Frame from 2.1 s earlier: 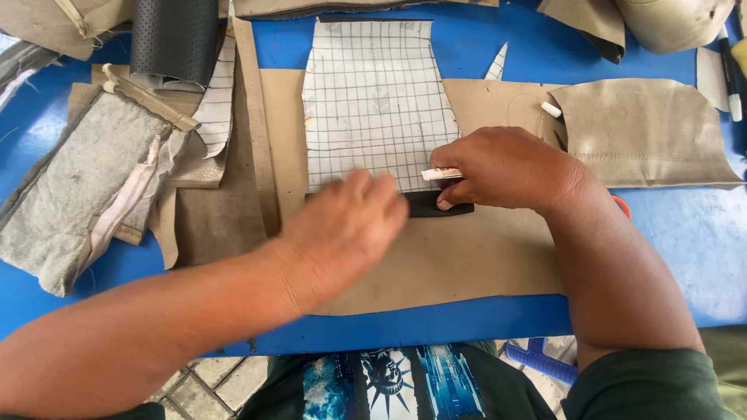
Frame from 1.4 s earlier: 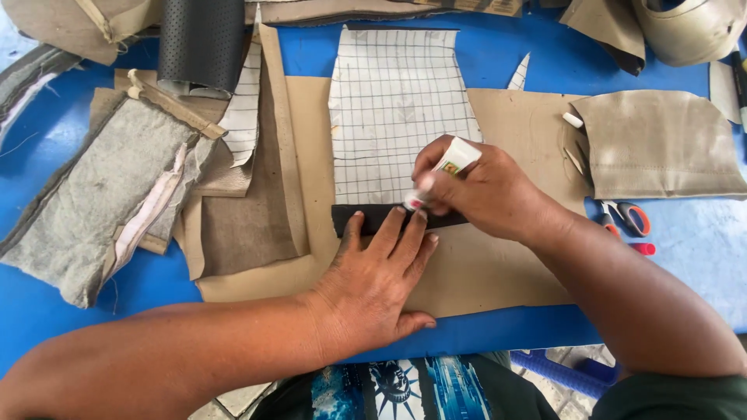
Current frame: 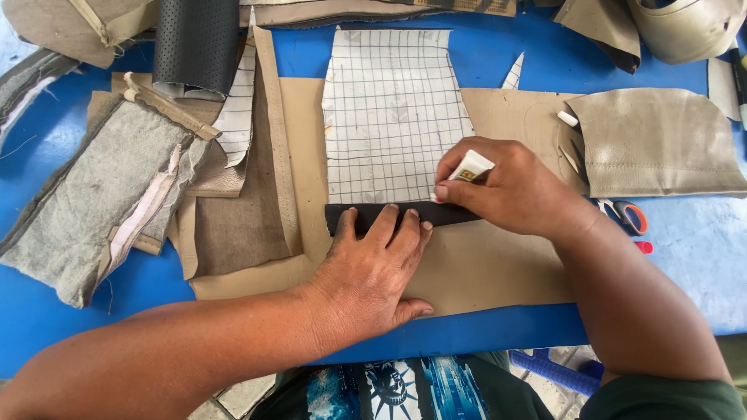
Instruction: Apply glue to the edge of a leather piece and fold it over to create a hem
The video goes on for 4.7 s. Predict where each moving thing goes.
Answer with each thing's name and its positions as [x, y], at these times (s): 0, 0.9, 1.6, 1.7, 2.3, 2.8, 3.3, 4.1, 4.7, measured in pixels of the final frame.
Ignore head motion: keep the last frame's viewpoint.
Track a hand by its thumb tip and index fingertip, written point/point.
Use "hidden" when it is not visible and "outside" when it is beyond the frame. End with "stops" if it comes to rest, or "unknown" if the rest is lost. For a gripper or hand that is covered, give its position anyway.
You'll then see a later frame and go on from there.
black leather piece with white grid backing: [394, 132] [396, 133] [396, 131] [398, 132] [399, 131] [408, 138] stops
white glue tube: [466, 171] [474, 166] [481, 186] [513, 183] [497, 198] [497, 217] [488, 195] [482, 208] [494, 185]
left hand: [432, 310]/[425, 223] [431, 308]/[426, 220] [430, 308]/[424, 222] [430, 307]/[425, 221] [410, 265]/[424, 219] [351, 233]/[374, 231] [368, 206]/[367, 196] [419, 288]/[409, 213] [423, 295]/[413, 210]
right hand: [438, 189]/[441, 188] [451, 185]/[446, 162] [472, 194]/[456, 187] [508, 190]/[490, 184] [471, 208]/[458, 210] [479, 222]/[476, 216] [464, 208]/[477, 188] [470, 212]/[466, 206] [477, 203]/[475, 203]

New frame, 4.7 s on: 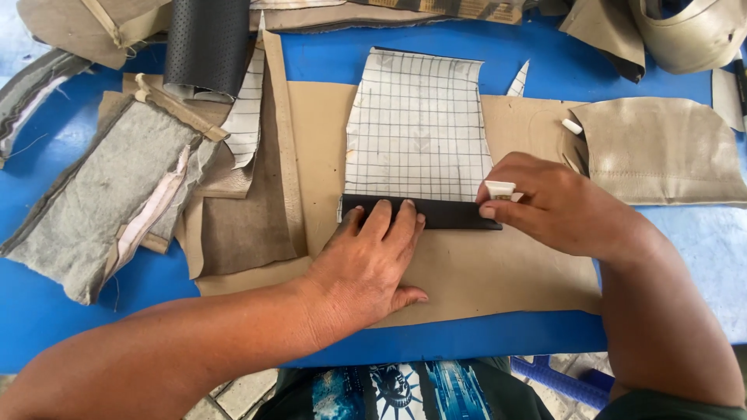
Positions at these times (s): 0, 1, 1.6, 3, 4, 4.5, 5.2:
black leather piece with white grid backing: [419, 142] [413, 134] [413, 142] [417, 133] [416, 158] [388, 166] [403, 138]
white glue tube: [500, 191] [409, 178] [440, 177] [483, 189] [464, 235] [400, 158] [397, 170]
left hand: [427, 299]/[418, 214] [420, 294]/[416, 218] [423, 292]/[422, 208] [391, 204]/[391, 187] [416, 292]/[408, 220] [424, 299]/[409, 217] [426, 298]/[409, 217]
right hand: [483, 208]/[480, 208] [390, 190]/[386, 178] [419, 189]/[417, 179] [468, 198]/[463, 185] [468, 237]/[463, 223] [383, 171]/[377, 152] [382, 178]/[377, 169]

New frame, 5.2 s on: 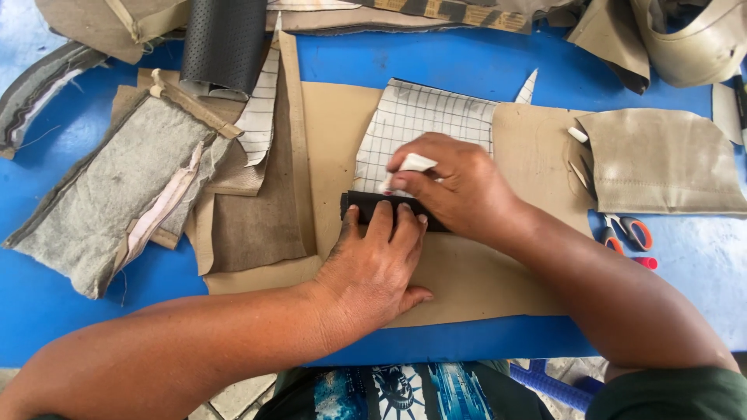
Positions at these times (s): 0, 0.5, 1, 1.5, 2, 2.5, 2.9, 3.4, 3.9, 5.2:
black leather piece with white grid backing: [414, 138] [422, 161] [424, 161] [428, 160] [431, 159] [428, 154] [436, 145] [433, 145] [431, 160] [374, 177]
white glue tube: [410, 168] [455, 172] [477, 176] [504, 179] [526, 180] [502, 181] [485, 182] [479, 191] [476, 222] [398, 151]
left hand: [433, 297]/[419, 216] [432, 296]/[420, 216] [433, 296]/[420, 216] [433, 297]/[421, 215] [431, 297]/[420, 215] [392, 244]/[395, 195] [369, 168]/[398, 151] [421, 253]/[426, 172] [435, 287]/[426, 198] [429, 286]/[411, 199]
right hand: [395, 175]/[390, 167] [436, 183]/[436, 175] [457, 183]/[458, 181] [484, 189]/[485, 183] [507, 192]/[504, 191] [473, 224]/[468, 202] [472, 186]/[468, 176] [470, 211]/[467, 181] [478, 211]/[474, 207] [384, 155]/[380, 154]

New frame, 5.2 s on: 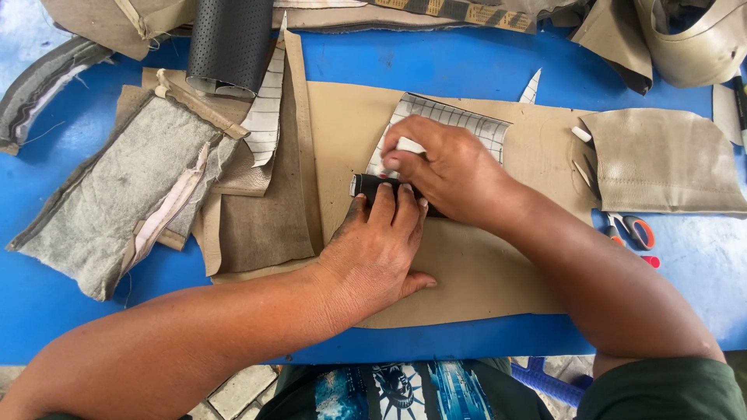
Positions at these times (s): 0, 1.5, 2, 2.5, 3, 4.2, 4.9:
black leather piece with white grid backing: [379, 175] [440, 162] [434, 157] [440, 167] [447, 167] [446, 168] [441, 163]
white glue tube: [405, 149] [545, 172] hidden hidden hidden hidden [491, 167]
left hand: [434, 285]/[417, 197] [437, 282]/[420, 196] [420, 229]/[407, 197] [418, 177]/[419, 162] [432, 258]/[443, 167] [446, 255]/[439, 182] [427, 251]/[424, 184]
right hand: [391, 154]/[387, 153] [527, 174]/[525, 169] [442, 220]/[445, 192] [456, 196]/[462, 185] [456, 223]/[452, 183] [468, 212]/[469, 182] [480, 169]/[478, 160]

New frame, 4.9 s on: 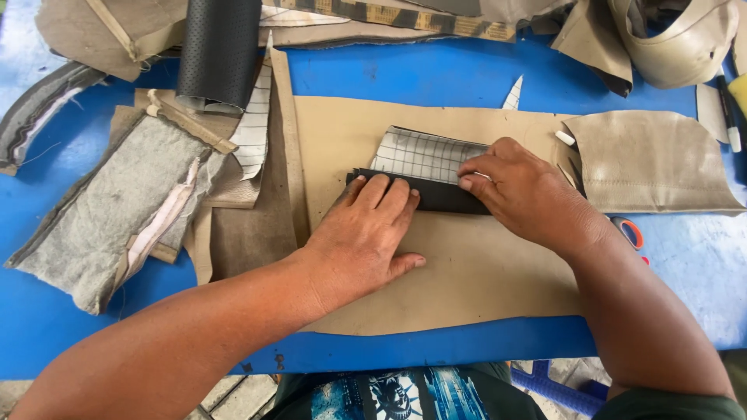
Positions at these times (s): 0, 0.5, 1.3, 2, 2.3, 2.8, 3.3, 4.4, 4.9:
black leather piece with white grid backing: [427, 174] [398, 177] [410, 178] [429, 179] [433, 179] [442, 168] stops
white glue tube: [476, 177] [401, 140] [435, 155] [504, 163] [532, 159] [497, 184] [487, 175] [540, 148] [496, 141]
left hand: [417, 261]/[411, 195] [414, 262]/[409, 197] [413, 263]/[410, 199] [411, 262]/[409, 196] [411, 259]/[409, 197] [401, 176]/[404, 175] [411, 178]/[411, 168] [424, 209]/[421, 160] [413, 209]/[419, 160]
right hand: [465, 179]/[463, 171] [389, 123]/[376, 99] [410, 167]/[413, 159] [482, 185]/[475, 179] [506, 170]/[496, 160] [476, 189]/[472, 170] [467, 171]/[468, 144] [518, 148]/[513, 148] [474, 154]/[477, 133]

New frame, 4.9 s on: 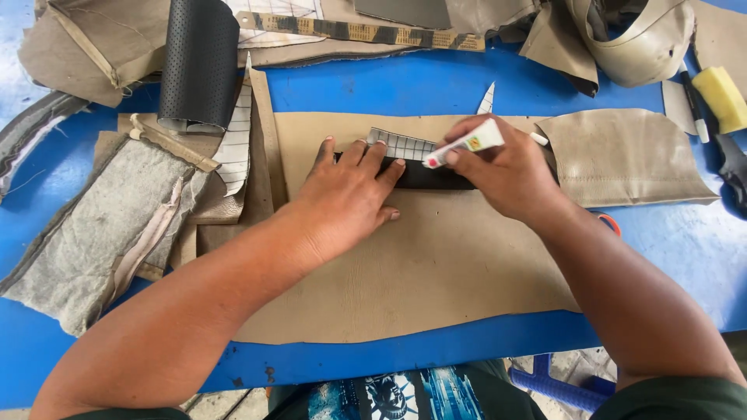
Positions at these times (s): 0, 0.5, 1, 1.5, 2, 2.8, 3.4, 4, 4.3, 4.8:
black leather piece with white grid backing: [417, 170] [405, 169] [414, 171] [415, 170] [417, 154] [422, 172] [422, 172] [423, 171] [421, 166] [424, 172]
white glue tube: [469, 142] [401, 123] [453, 132] [498, 145] [472, 146] [451, 162] [453, 169] [469, 175] [496, 152] [501, 151]
left hand: [395, 213]/[398, 166] [391, 226]/[402, 181] [388, 223]/[399, 178] [386, 220]/[396, 179] [383, 157]/[396, 138] [409, 212]/[409, 160] [407, 211]/[407, 159] [404, 229]/[402, 161] [392, 199]/[401, 148] [384, 169]/[385, 171]
right hand: [449, 157]/[451, 136] [384, 143]/[388, 125] [443, 156]/[438, 137] [490, 166]/[480, 152] [453, 163]/[462, 146] [436, 167]/[438, 164] [436, 176]/[433, 162] [451, 186]/[444, 162] [478, 165]/[468, 148] [480, 171]/[475, 144]

